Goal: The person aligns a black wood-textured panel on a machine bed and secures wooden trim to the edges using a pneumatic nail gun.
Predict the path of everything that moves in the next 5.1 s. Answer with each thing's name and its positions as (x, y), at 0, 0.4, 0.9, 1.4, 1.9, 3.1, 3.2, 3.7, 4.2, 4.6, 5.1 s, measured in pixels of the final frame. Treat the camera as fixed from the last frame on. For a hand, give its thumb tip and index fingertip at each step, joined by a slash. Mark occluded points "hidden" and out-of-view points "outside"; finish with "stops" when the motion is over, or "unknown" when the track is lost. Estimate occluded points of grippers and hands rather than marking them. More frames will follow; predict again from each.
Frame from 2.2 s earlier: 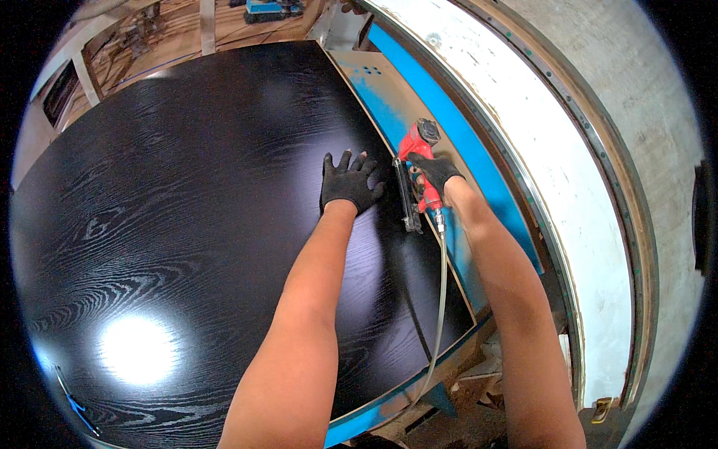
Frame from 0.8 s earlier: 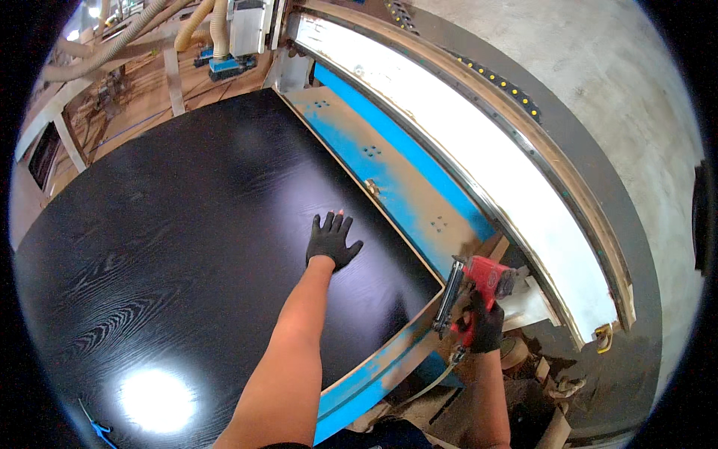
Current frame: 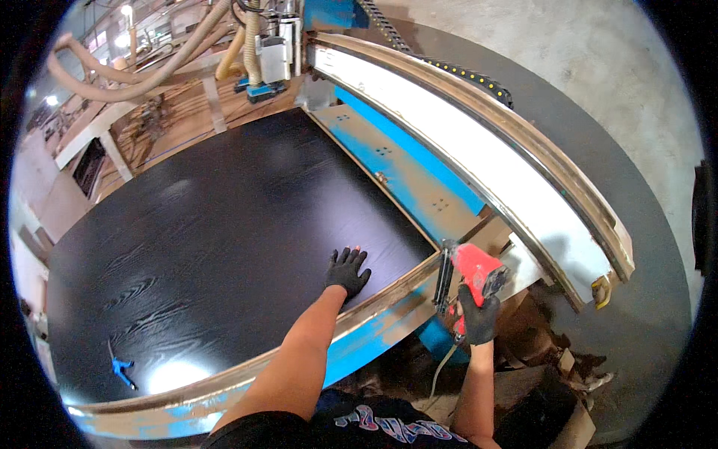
red pneumatic nail gun: (471, 275) (475, 290) (465, 303) (493, 309) (503, 333) (477, 389) (478, 389) (475, 381) (492, 333) (492, 285) (482, 277)
black wood-textured panel: (230, 241) (230, 241) (230, 241) (230, 241) (207, 253) (197, 256) (197, 256) (198, 254) (216, 237) (232, 227) (232, 227)
left hand: (367, 271)/(363, 252) (321, 303)/(316, 287) (255, 338)/(248, 324) (258, 330)/(252, 315) (264, 332)/(257, 316) (273, 339)/(268, 323) (274, 341)/(268, 323) (270, 347)/(265, 332) (257, 343)/(254, 337) (326, 302)/(320, 286) (367, 283)/(372, 265)
right hand: (462, 287)/(462, 291) (467, 303)/(471, 299) (461, 313)/(460, 314) (485, 320)/(485, 317) (494, 344)/(493, 346) (469, 401)/(469, 400) (469, 401)/(469, 401) (467, 394)/(465, 395) (485, 346)/(483, 347) (485, 297)/(483, 293) (476, 288)/(476, 280)

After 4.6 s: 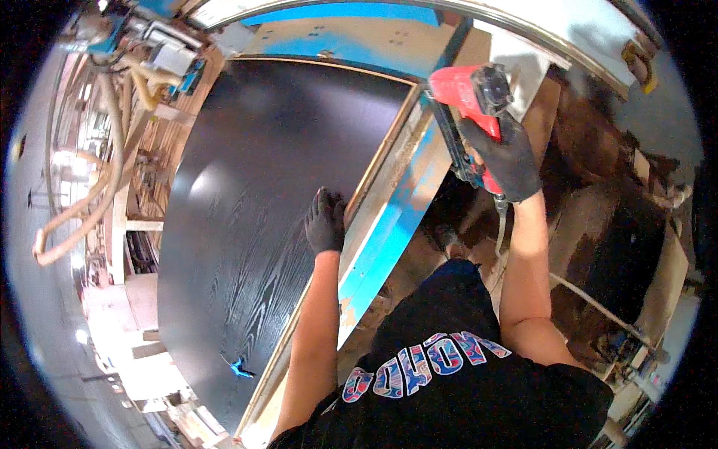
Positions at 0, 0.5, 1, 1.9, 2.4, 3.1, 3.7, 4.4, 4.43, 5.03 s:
red pneumatic nail gun: (468, 103) (467, 97) (460, 88) (364, 153) (369, 247) (414, 196) (353, 274) (307, 415) (306, 416) (280, 433)
left hand: (340, 206)/(326, 195) (367, 163)/(361, 144) (368, 162)/(362, 147) (307, 307)/(296, 305) (315, 311)/(296, 308) (325, 268)/(315, 266) (396, 384)/(383, 391) (441, 400)/(444, 399) (440, 402)/(442, 401) (446, 424)/(451, 421)
right hand: (463, 125)/(463, 120) (462, 115)/(462, 103) (455, 106)/(454, 93) (376, 173)/(374, 167) (378, 266)/(385, 254) (415, 209)/(422, 208) (366, 284)/(368, 276) (315, 416)/(311, 411) (315, 418)/(310, 412) (288, 436)/(278, 429)

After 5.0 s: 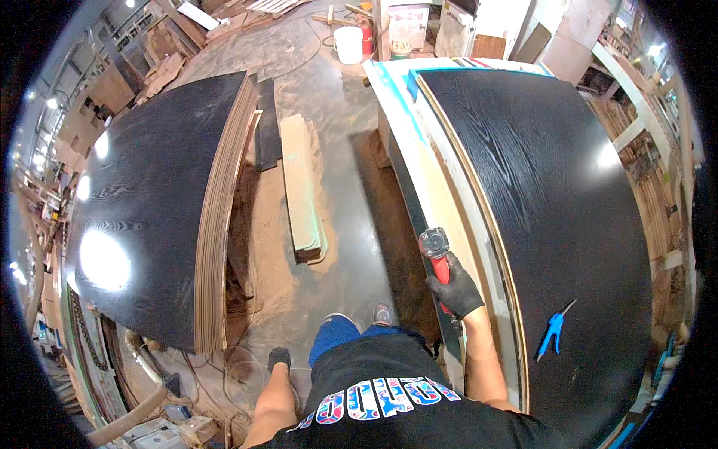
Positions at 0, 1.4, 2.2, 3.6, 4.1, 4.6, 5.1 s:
red pneumatic nail gun: (436, 254) (438, 116) (419, 91) (425, 95) stops
left hand: (287, 355)/(286, 356) (426, 94)/(421, 100) (427, 105)/(449, 99) (424, 103)/(445, 110) unknown
right hand: (431, 278)/(443, 251) (427, 119)/(432, 123) (407, 89)/(409, 96) (414, 90)/(415, 104) stops

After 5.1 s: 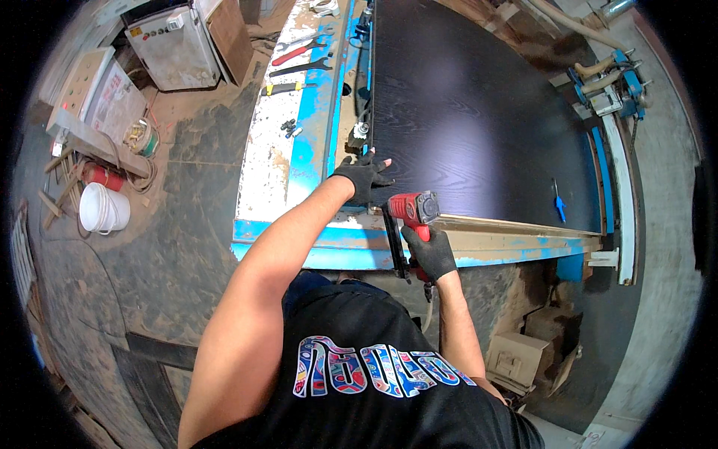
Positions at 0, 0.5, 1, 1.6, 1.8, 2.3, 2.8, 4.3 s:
red pneumatic nail gun: (412, 217) (412, 218) (414, 219) (414, 220) (414, 219) (414, 218) (413, 220) (398, 198)
right hand: (406, 230)/(411, 240) (407, 231)/(410, 239) (409, 232)/(412, 240) (409, 233)/(412, 242) (409, 232)/(412, 242) (410, 232)/(412, 240) (409, 232)/(412, 240) (395, 210)/(399, 203)

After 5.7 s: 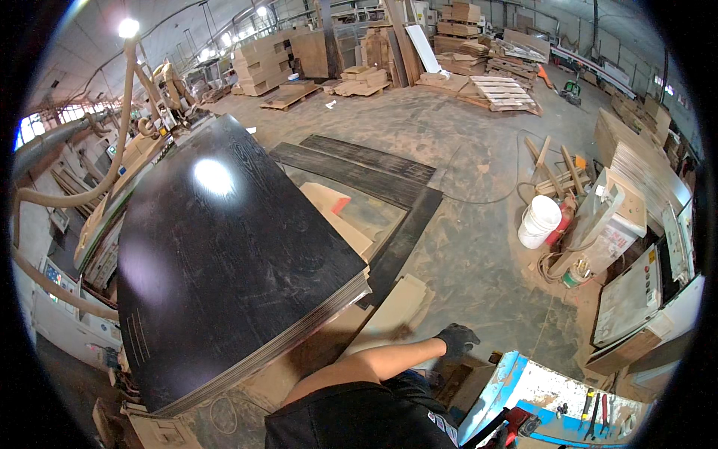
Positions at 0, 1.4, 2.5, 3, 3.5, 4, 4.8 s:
red pneumatic nail gun: (516, 425) (494, 442) outside outside outside stops
left hand: (470, 348)/(476, 343) (481, 366)/(484, 364) outside outside outside/(497, 447) stops
right hand: (508, 428)/(499, 441) (482, 445)/(479, 447) outside outside outside outside outside

